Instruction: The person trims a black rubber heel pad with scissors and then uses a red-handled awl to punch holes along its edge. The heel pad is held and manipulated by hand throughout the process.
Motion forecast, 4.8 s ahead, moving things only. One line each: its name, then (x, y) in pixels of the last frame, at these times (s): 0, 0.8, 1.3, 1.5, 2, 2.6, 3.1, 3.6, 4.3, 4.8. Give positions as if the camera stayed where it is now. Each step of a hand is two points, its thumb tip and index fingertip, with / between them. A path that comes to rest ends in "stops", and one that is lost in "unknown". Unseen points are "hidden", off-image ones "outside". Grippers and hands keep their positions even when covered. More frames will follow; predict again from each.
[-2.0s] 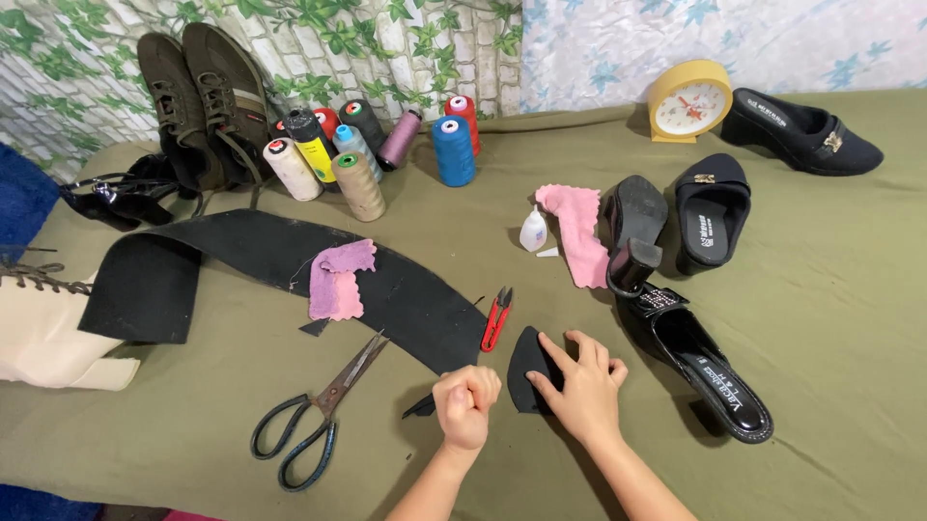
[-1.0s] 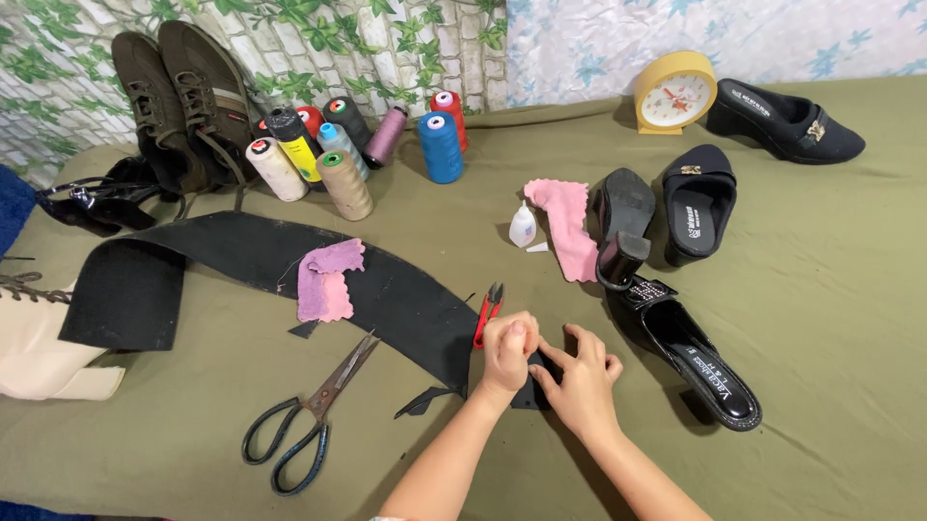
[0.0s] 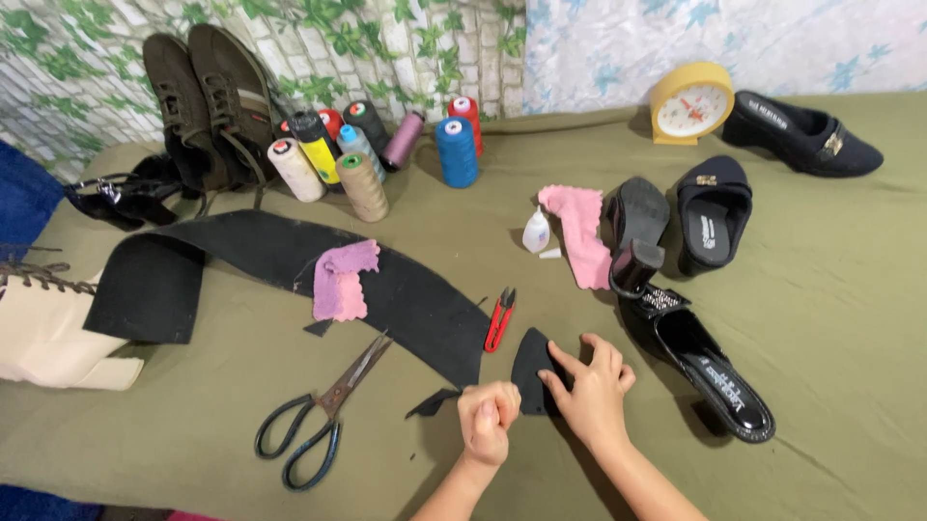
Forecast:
black rubber heel pad: (536, 372) (537, 373) (545, 380) (547, 379) (550, 377) (552, 379) (551, 385) (553, 386) (541, 376) (539, 377)
wooden-handled awl: (488, 410) (459, 388) (519, 343) (524, 341) (531, 344) (535, 347) (530, 361) (529, 364) (502, 396) (489, 425)
left hand: (492, 396)/(500, 427) (450, 372)/(471, 397) (525, 327)/(533, 357) (531, 325)/(537, 355) (537, 326)/(542, 361) (545, 330)/(545, 366) (537, 347)/(539, 381) (536, 351)/(538, 384) (509, 383)/(516, 414) (495, 417)/(502, 442)
right hand: (545, 374)/(550, 350) (558, 368)/(559, 349) (555, 370)/(559, 358) (553, 375)/(558, 361) (545, 401)/(547, 346) (542, 404)/(547, 340) (548, 388)/(546, 344) stops

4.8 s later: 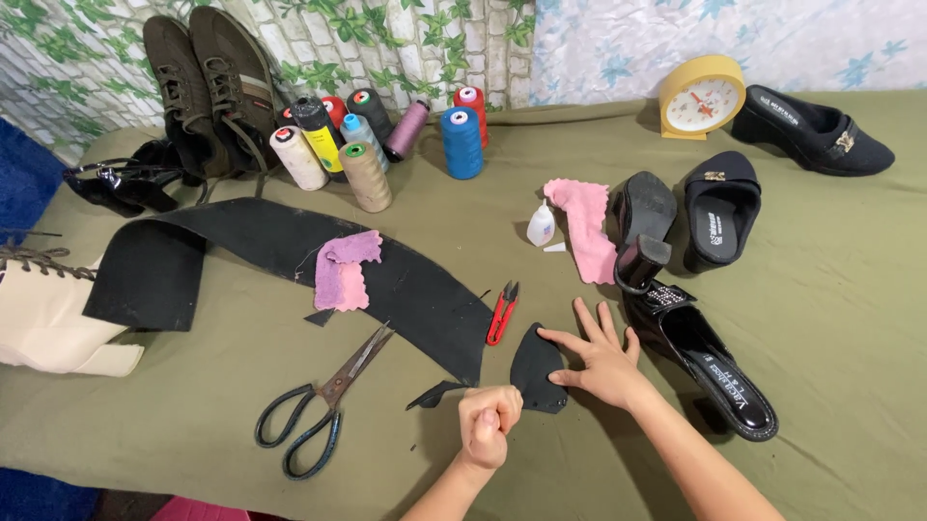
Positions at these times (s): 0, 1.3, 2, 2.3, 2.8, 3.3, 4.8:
wooden-handled awl: (488, 415) (539, 358) (526, 379) (506, 401) (487, 412) (475, 410) (530, 394)
left hand: (494, 407)/(501, 432) (547, 343)/(551, 375) (539, 364)/(536, 396) (515, 389)/(519, 420) (492, 399)/(503, 427) (466, 396)/(487, 425) (538, 382)/(540, 411)
right hand: (553, 379)/(540, 334) (545, 406)/(546, 332) (556, 400)/(543, 329) (552, 401)/(543, 330) (551, 402)/(542, 330) (551, 403)/(542, 332) (557, 410)/(542, 337)

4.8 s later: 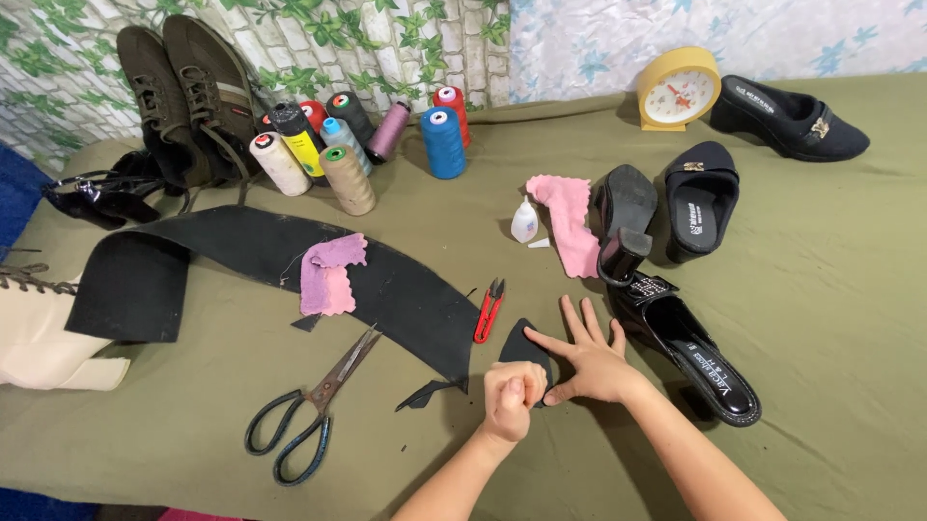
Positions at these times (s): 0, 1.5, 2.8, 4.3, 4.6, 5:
wooden-handled awl: (514, 388) (523, 391) (488, 411) (384, 435) (386, 439) (392, 437)
left hand: (520, 376)/(525, 404) (530, 382)/(533, 406) (494, 402)/(501, 429) (343, 429)/(396, 444) (349, 432)/(398, 449) (358, 430)/(403, 446)
right hand: (545, 403)/(528, 332) (566, 382)/(527, 334) (546, 377)/(525, 334) (531, 329)/(529, 317) (563, 343)/(548, 329) (563, 345)/(555, 330)

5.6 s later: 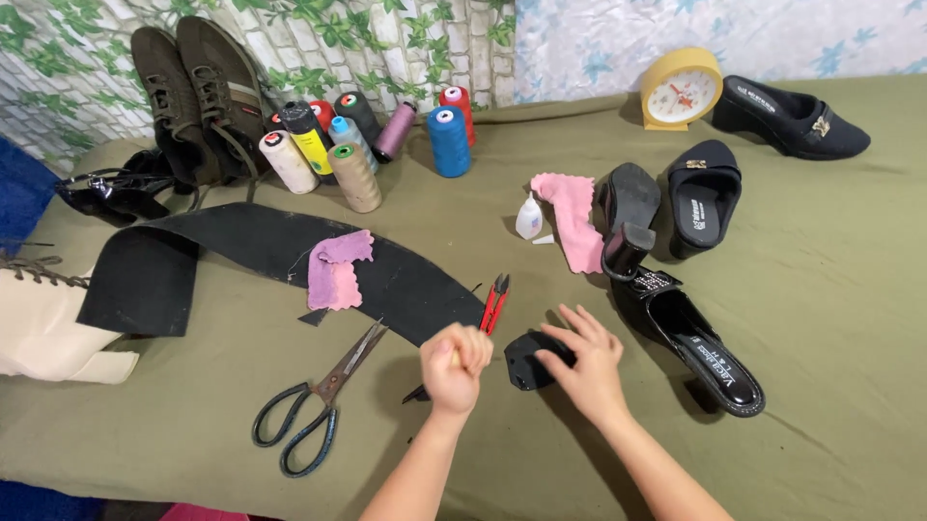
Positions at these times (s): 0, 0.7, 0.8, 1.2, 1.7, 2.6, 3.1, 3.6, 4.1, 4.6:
black rubber heel pad: (535, 360) (534, 356) (534, 357) (537, 357) (533, 357) (534, 357) (535, 358) (540, 358) (543, 364) (558, 346)
wooden-handled awl: (455, 359) (493, 329) (494, 329) (498, 343) (487, 382) (487, 340) (484, 372) (466, 356) (476, 358) (481, 362)
left hand: (450, 341)/(465, 368) (499, 310)/(505, 342) (502, 310)/(507, 341) (507, 328)/(509, 360) (494, 367)/(500, 399) (491, 325)/(500, 355) (490, 358)/(497, 389) (453, 338)/(477, 366) (512, 341)/(511, 328) (518, 335)/(526, 338)
right hand: (540, 354)/(543, 329) (534, 355)/(523, 328) (534, 356)/(521, 328) (536, 358)/(526, 330) (536, 357)/(528, 332) (535, 358)/(520, 334) (537, 360)/(522, 336) (554, 346)/(556, 321) (544, 355)/(545, 360) (563, 309)/(566, 331)

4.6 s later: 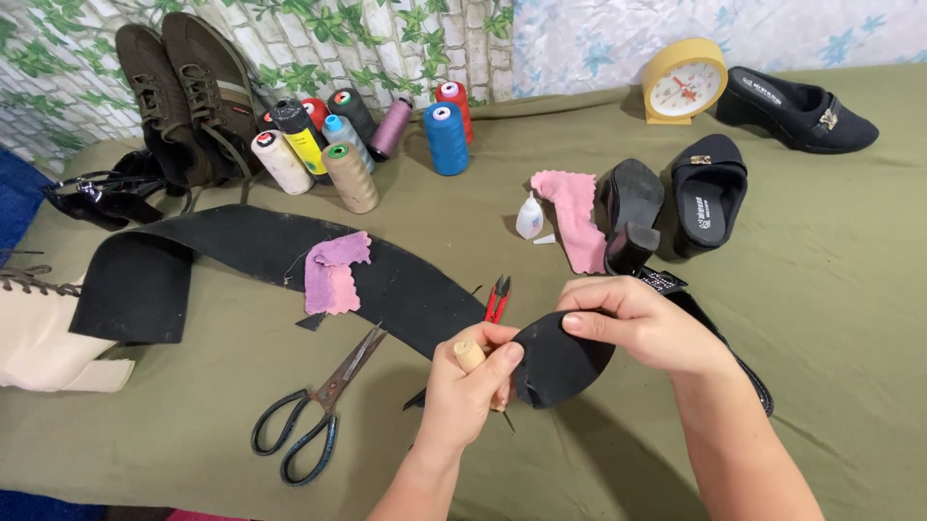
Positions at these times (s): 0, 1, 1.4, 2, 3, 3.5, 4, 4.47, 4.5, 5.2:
black rubber heel pad: (559, 357) (533, 309) (540, 307) (545, 293) (621, 291) (627, 278) (621, 282) (544, 335) (544, 334) (544, 343)
wooden-handled awl: (479, 373) (465, 369) (472, 370) (476, 388) (524, 383) (524, 383) (531, 365) (453, 338) (450, 335) (506, 319)
left hand: (517, 346)/(526, 348) (478, 333)/(480, 335) (487, 331)/(487, 337) (484, 339)/(484, 328) (332, 413)/(299, 374) (330, 430)/(322, 396) (532, 384)/(530, 342) (472, 339)/(461, 332) (472, 331)/(457, 328) (503, 301)/(516, 334)
right hand: (564, 320)/(567, 341) (542, 328)/(544, 279) (559, 320)/(551, 277) (561, 304)/(559, 278) (632, 292)/(634, 276) (630, 281)/(635, 256) (625, 288)/(624, 264) (547, 333)/(560, 303) (544, 335)/(562, 300) (536, 359)/(551, 317)

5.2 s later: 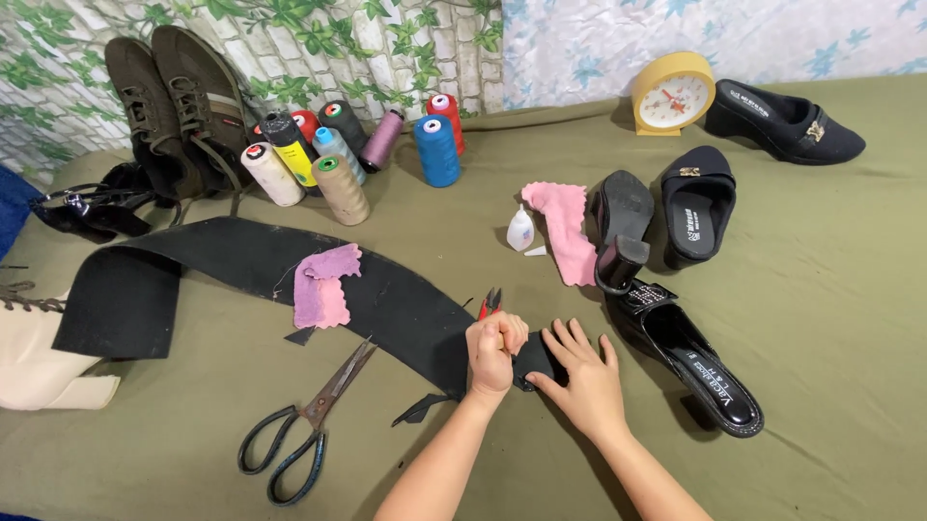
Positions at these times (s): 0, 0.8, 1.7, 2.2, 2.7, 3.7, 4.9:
black rubber heel pad: (539, 359) (539, 362) (542, 360) (535, 364) (548, 362) (537, 361) (561, 360)
wooden-handled awl: (498, 339) (499, 335) (506, 367) (493, 402) (522, 345) (506, 415) (541, 350)
left hand: (496, 319)/(510, 351) (499, 319)/(511, 349) (509, 349)/(518, 382) (495, 388)/(506, 418) (523, 328)/(536, 360) (509, 402)/(516, 434) (544, 333)/(549, 367)
right hand: (530, 375)/(545, 332) (532, 378)/(539, 331) (533, 381)/(542, 332) (534, 382)/(545, 333) (540, 377)/(553, 336) (545, 378)/(556, 336) (562, 369)/(566, 337)

